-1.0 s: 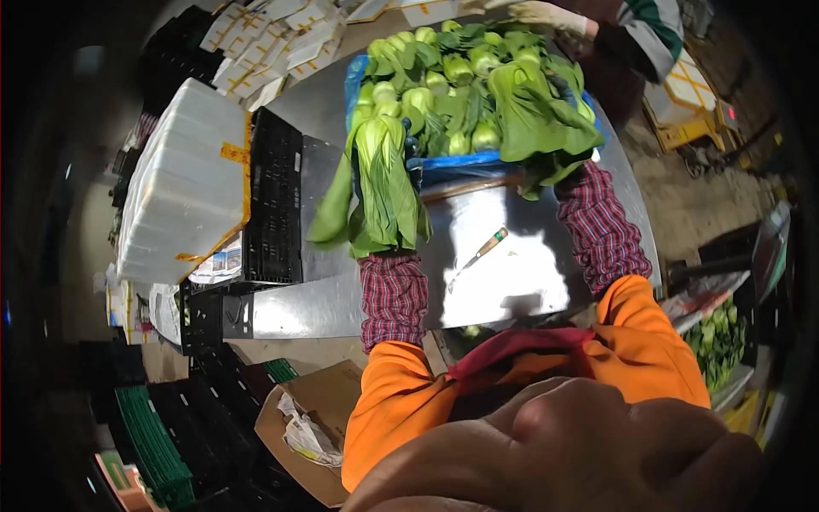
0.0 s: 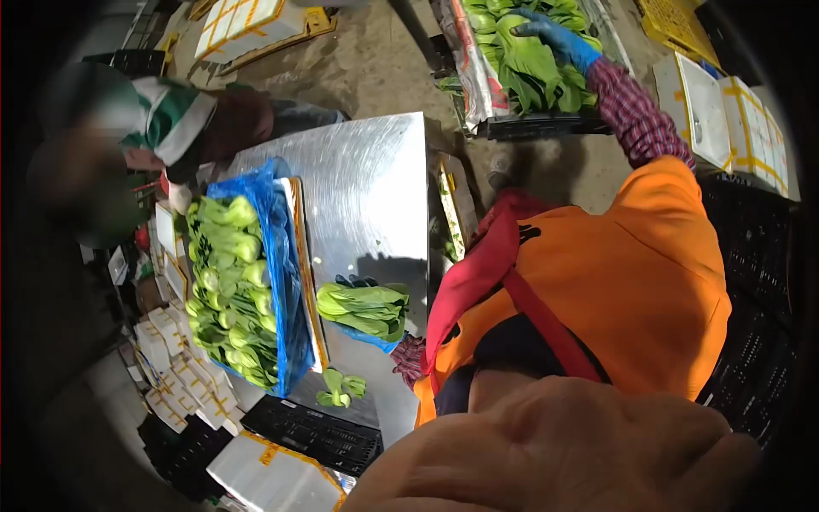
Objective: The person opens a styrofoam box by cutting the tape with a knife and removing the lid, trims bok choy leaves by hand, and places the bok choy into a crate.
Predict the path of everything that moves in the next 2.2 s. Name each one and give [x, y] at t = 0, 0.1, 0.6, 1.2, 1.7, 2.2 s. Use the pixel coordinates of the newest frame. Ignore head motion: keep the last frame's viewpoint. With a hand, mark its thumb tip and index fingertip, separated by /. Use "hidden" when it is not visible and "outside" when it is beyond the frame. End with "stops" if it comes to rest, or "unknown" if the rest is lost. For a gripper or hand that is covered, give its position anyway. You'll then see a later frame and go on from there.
bok choy head with long pale stalks: [363, 308] [368, 290] [386, 241] [395, 144] [510, 70] hidden
bok choy head with broad green leaves: [527, 54] [548, 57] [531, 25] [531, 25] [531, 25] hidden
left hand: [342, 312]/[335, 290] [350, 294]/[341, 274] [353, 240]/[361, 212] [389, 151]/[355, 136] [435, 109]/[425, 97] [365, 234]/[368, 219]
right hand: [515, 29]/[506, 17] [523, 28]/[514, 7] [520, 89]/[503, 86] [496, 69]/[480, 55] [517, 85]/[498, 49] [501, 49]/[479, 33]

